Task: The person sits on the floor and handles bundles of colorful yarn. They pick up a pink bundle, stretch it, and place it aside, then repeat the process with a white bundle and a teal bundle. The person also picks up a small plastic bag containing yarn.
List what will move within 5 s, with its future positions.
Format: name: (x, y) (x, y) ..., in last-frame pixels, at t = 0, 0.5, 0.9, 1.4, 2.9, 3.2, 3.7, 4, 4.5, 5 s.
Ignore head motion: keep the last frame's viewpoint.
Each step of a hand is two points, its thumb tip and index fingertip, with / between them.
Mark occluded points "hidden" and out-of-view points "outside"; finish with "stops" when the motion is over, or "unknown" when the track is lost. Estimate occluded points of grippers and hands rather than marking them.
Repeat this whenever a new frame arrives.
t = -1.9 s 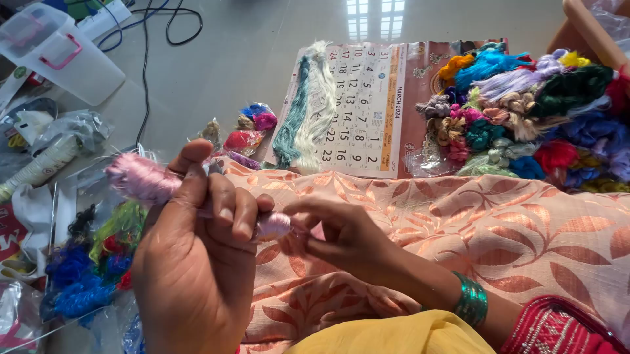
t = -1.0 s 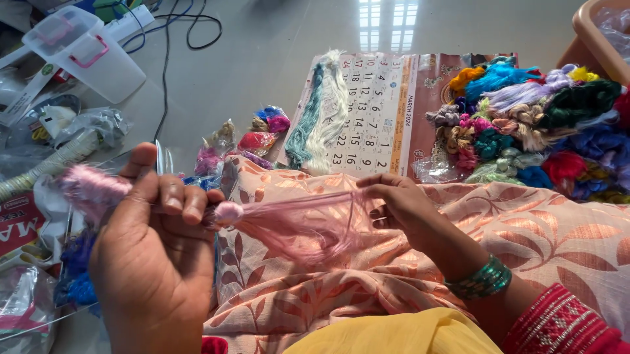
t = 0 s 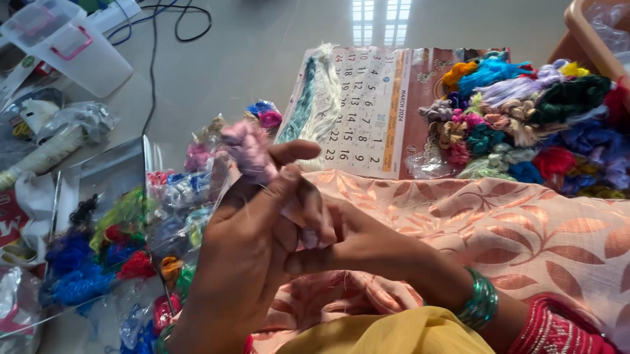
light pink yarn bundle: (281, 197) (239, 200) (274, 189) (241, 204) (481, 42) (495, 8) (501, 5) (488, 13) (465, 58) (450, 76)
left hand: (277, 171)/(302, 150) (173, 159)/(187, 138) (256, 159)/(269, 144) (177, 162)/(192, 145) (382, 144)/(390, 148) (372, 175)/(366, 152) (353, 137)/(355, 125) (366, 111)/(368, 97) (471, 85)/(476, 87) (393, 168)/(374, 139)
right hand: (303, 262)/(283, 219) (403, 165)/(392, 167) (304, 256)/(286, 208) (426, 174)/(421, 166) outside outside outside outside outside outside

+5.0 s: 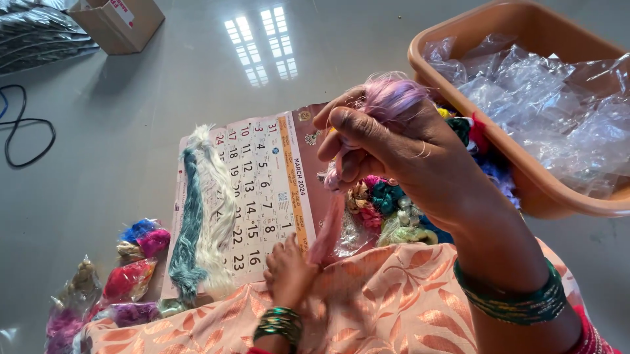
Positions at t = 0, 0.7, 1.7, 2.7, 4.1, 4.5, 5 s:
light pink yarn bundle: (337, 177) (356, 170) (292, 203) (232, 271) (223, 254) (228, 249) (235, 244)
left hand: (317, 260)/(287, 231) (287, 260)/(296, 273) (179, 243)/(184, 251) (224, 237)/(245, 263) (244, 252)/(244, 272) (246, 254)/(245, 276) (237, 257)/(228, 250)
right hand: (349, 115)/(327, 120) (419, 79)/(392, 92) (351, 155)/(345, 165) (259, 251)/(249, 229) (251, 259)/(238, 255) (250, 263)/(246, 249) (243, 261)/(238, 244)

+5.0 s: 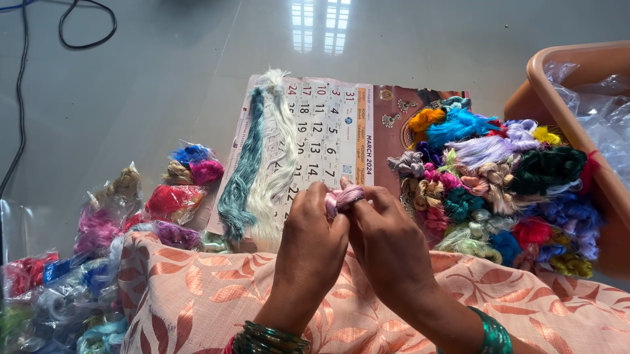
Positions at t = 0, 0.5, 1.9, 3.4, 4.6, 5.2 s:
light pink yarn bundle: (342, 199) (342, 210) (361, 192) (342, 239) (364, 211) (351, 203)
left hand: (341, 212)/(328, 202) (333, 206)/(348, 206) (347, 224)/(349, 203) (338, 206)/(354, 218) (354, 219)/(358, 201) (335, 197)/(349, 211)
right hand: (348, 218)/(349, 200) (351, 230)/(339, 211) (407, 169)/(403, 177) (372, 302)/(346, 301) (379, 209)/(367, 217) (360, 203)/(355, 187)

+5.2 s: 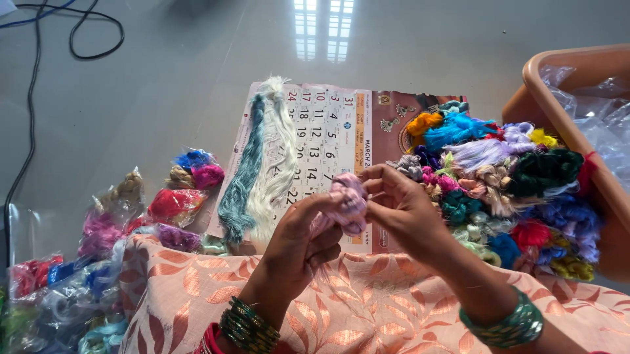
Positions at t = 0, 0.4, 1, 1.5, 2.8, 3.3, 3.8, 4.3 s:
light pink yarn bundle: (346, 204) (337, 194) (445, 228) (494, 234) stops
white yarn bundle: (278, 159) (278, 159) (278, 159) (278, 159) (297, 167) (293, 153) (368, 170) (418, 153)
left hand: (331, 197)/(344, 211) (316, 181)/(344, 190) (354, 230)/(356, 238) (356, 230)/(355, 229) (330, 214)/(334, 221) (313, 200)/(317, 203) (291, 189)/(298, 192) (288, 187)/(298, 189)
right hand: (355, 203)/(351, 188) (342, 218)/(345, 178) (473, 200)/(458, 185) (362, 196)/(356, 185) (352, 125)/(356, 124) (356, 109)/(348, 111) (422, 53)/(406, 56) outside

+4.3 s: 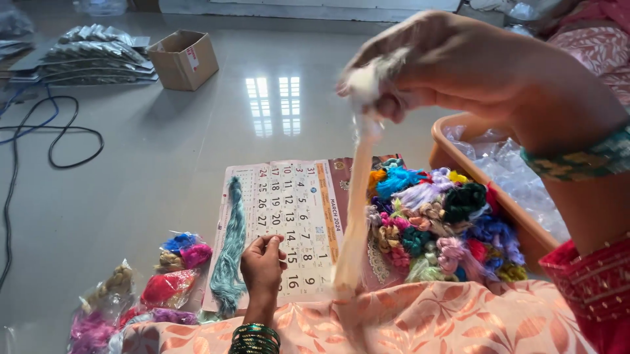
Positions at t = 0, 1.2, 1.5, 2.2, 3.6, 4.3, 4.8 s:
white yarn bundle: (358, 187) (426, 175) (503, 250) (429, 198) (522, 292) (351, 274) (325, 269)
left hand: (275, 238)/(283, 238) (329, 298)/(325, 291) (396, 257)/(363, 166) (356, 311)/(340, 270) (476, 238)/(478, 227) (285, 240)/(299, 249) (316, 239)/(353, 269)
right hand: (378, 93)/(365, 100) (522, 12)/(504, 30) (448, 122)/(437, 129) (495, 69)/(478, 78) (466, 144)/(445, 161) (441, 309)/(420, 300) (369, 253)/(359, 253)

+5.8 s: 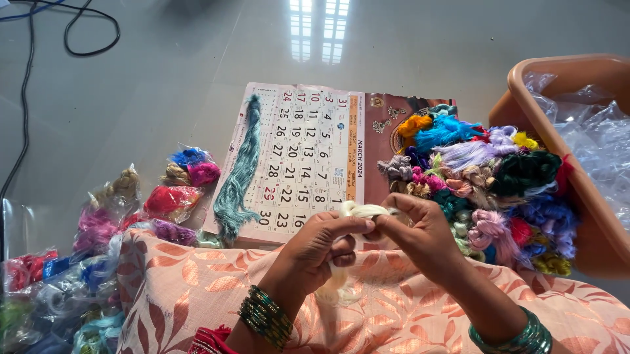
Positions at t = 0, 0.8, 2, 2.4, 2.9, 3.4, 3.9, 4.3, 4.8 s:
white yarn bundle: (356, 214) (365, 213) (345, 198) (361, 197) (395, 188) (492, 260) (522, 240) (599, 342) outside
left hand: (364, 224)/(368, 224) (350, 207)/(356, 213) (319, 185)/(335, 202) (318, 184)/(320, 186) (342, 210)/(345, 215) (390, 264)/(373, 190) (361, 263)/(356, 249) (355, 271)/(350, 267) (376, 269)/(372, 258)
right hand: (375, 217)/(372, 221) (378, 208)/(376, 212) (405, 191)/(392, 181) (442, 164)/(426, 155) (491, 106)/(455, 102) (532, 129)/(483, 130) outside outside outside

